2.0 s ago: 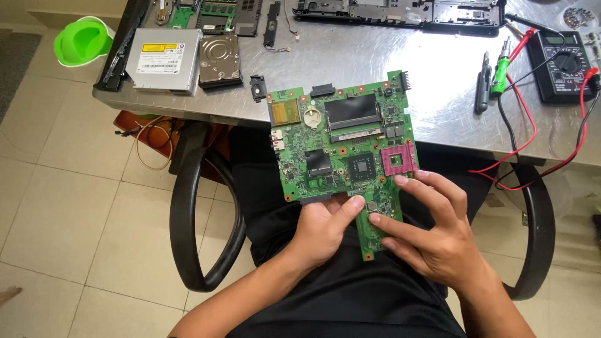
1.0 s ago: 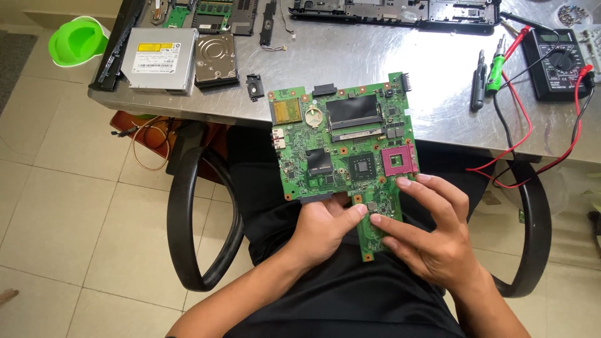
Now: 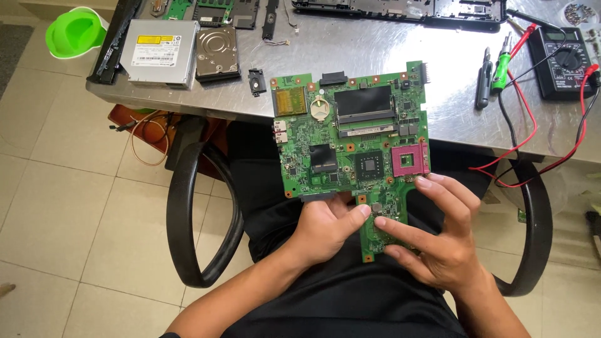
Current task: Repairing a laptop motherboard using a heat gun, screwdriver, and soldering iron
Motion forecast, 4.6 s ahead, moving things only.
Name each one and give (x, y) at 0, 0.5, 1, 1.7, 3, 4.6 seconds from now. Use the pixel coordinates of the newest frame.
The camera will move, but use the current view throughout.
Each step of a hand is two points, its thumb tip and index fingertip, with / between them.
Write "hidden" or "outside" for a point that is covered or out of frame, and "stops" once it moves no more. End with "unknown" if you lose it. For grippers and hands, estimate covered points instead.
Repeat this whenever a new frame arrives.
green laptop motherboard: (357, 146) (347, 144) (368, 119) (361, 92) (390, 80) (354, 49)
white and grey cleaning brush: hidden hidden hidden hidden outside (505, 6)
left hand: (368, 206)/(365, 173) (353, 193)/(350, 159) (378, 160)/(380, 129) (372, 162)/(375, 150) (381, 95)/(385, 107) (366, 62)/(365, 70)
right hand: (391, 249)/(381, 221) (474, 256)/(463, 181) (509, 243)/(460, 198) (427, 200)/(412, 193) outside (546, 17)/outside

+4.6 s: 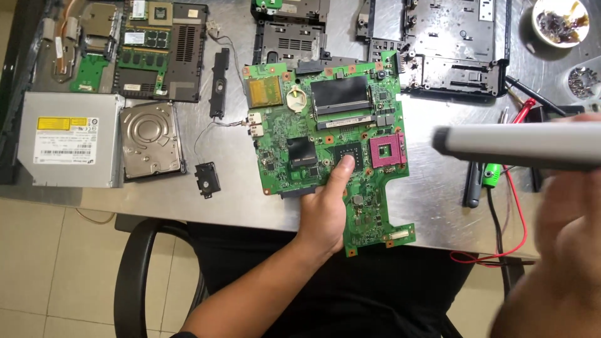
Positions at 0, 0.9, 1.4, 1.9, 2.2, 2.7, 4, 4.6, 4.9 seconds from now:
green laptop motherboard: (333, 141) (317, 148) (324, 146) (317, 147) (314, 146) (314, 139) (433, 108) (358, 106) (359, 119)
white and grey cleaning brush: (531, 146) (461, 174) (437, 223) (447, 214) (435, 226) (483, 205) (425, 247) (489, 198) (496, 203)
left hand: (348, 162)/(347, 166) (343, 167)/(349, 172) (348, 169)/(349, 171) (341, 167)/(340, 164) (339, 166)/(341, 165) (342, 164)/(343, 152) (372, 205)/(373, 148) (346, 170)/(345, 142) (348, 174)/(346, 147)
right hand: (585, 181)/(570, 130) (458, 170)/(511, 180) (435, 209)/(503, 228) (439, 225)/(498, 229) (431, 230)/(485, 246) (524, 204)/(547, 169) (475, 221)/(493, 135) (544, 205)/(550, 175) (537, 247)/(584, 204)

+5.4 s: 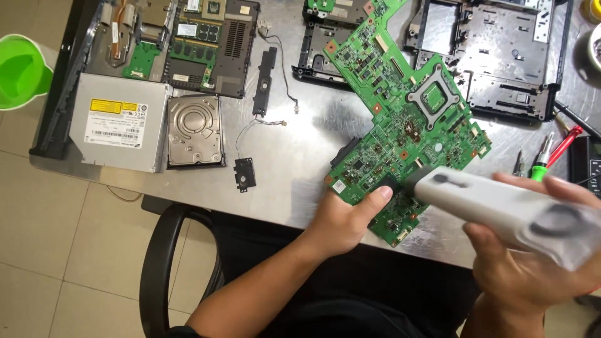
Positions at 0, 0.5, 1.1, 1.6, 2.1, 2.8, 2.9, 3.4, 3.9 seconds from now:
green laptop motherboard: (408, 134) (419, 140) (413, 138) (415, 137) (422, 139) (421, 137) (419, 136) (421, 133) (418, 138)
white and grey cleaning brush: (500, 212) (458, 231) (496, 202) (496, 182) (460, 211) (469, 218) (504, 177) (494, 184) (447, 187)
left hand: (387, 187)/(392, 162) (390, 195)/(393, 158) (391, 196)/(385, 152) (390, 196)/(379, 145) (392, 197)/(386, 148) (391, 194)/(392, 156) (390, 194)/(386, 150) (393, 194)/(389, 154) (391, 196)/(391, 163)
right hand: (473, 229)/(547, 188) (432, 234)/(527, 208) (457, 208)/(569, 192) (483, 165)/(510, 197) (436, 217)/(536, 182) (447, 223)/(551, 187) (467, 195)/(569, 168) (454, 188)/(558, 157) (405, 205)/(490, 163)

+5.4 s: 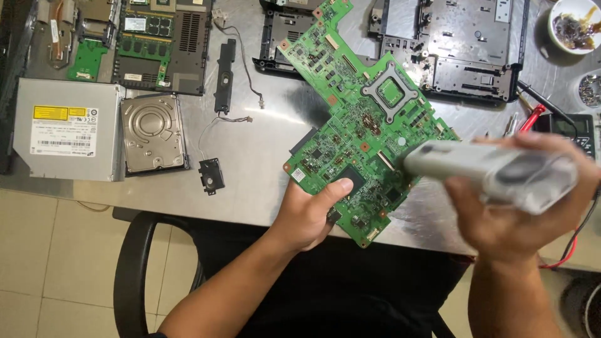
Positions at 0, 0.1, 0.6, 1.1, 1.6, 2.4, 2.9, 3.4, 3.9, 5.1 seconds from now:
green laptop motherboard: (369, 127) (369, 129) (367, 124) (363, 123) (373, 126) (376, 130) (398, 17) (363, 19) (338, 14) (335, 147)
white and grey cleaning brush: (486, 169) (498, 180) (416, 281) (464, 245) (540, 180) (539, 176) (555, 121) (448, 148) (436, 188) outside
left hand: (347, 182)/(341, 148) (348, 181)/(345, 150) (345, 179)/(341, 146) (342, 179)/(336, 146) (346, 182)/(342, 148) (349, 186)/(343, 152) (348, 148)/(352, 70) (327, 126)/(314, 39) (315, 102)/(300, 46) (310, 216)/(306, 184)
right hand: (446, 191)/(535, 157) (451, 198)/(534, 154) (397, 291)/(460, 238) (420, 268)/(498, 226) (513, 190)/(562, 181) (502, 184)/(598, 137) (564, 178)/outside (443, 169)/(505, 132) (420, 213)/(487, 170) outside

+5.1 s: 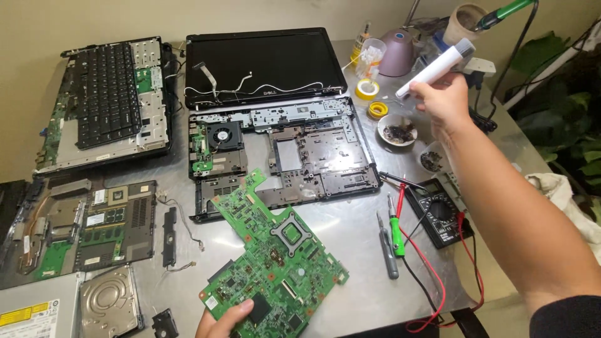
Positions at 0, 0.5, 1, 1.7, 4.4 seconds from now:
green laptop motherboard: (272, 261) (280, 265) (288, 269) (301, 279) (296, 255)
white and grey cleaning brush: (436, 69) (405, 52) (400, 57) hidden hidden
right hand: (411, 85)/(433, 76) (382, 70)/(416, 55) (377, 74)/(412, 63) outside/(315, 261) (392, 237)/(397, 219)

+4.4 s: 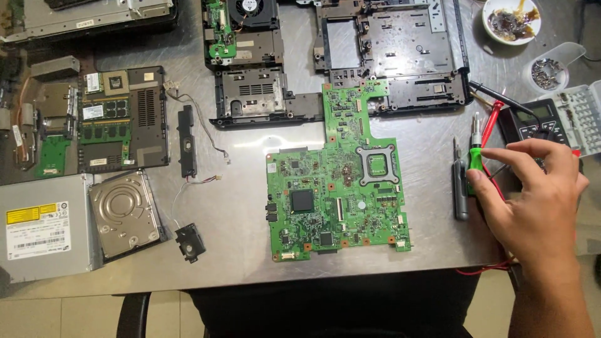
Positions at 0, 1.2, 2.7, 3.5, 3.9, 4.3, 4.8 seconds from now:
green-handled screwdriver: (476, 155) (466, 138) (440, 220) (440, 224) (440, 219) stops
left hand: outside/(94, 322) (332, 190)/(335, 136) (357, 220)/(360, 149) stops
right hand: (473, 174)/(487, 152) (465, 142)/(472, 114) (421, 217)/(457, 209) (421, 222)/(453, 214) (421, 217)/(450, 208) stops

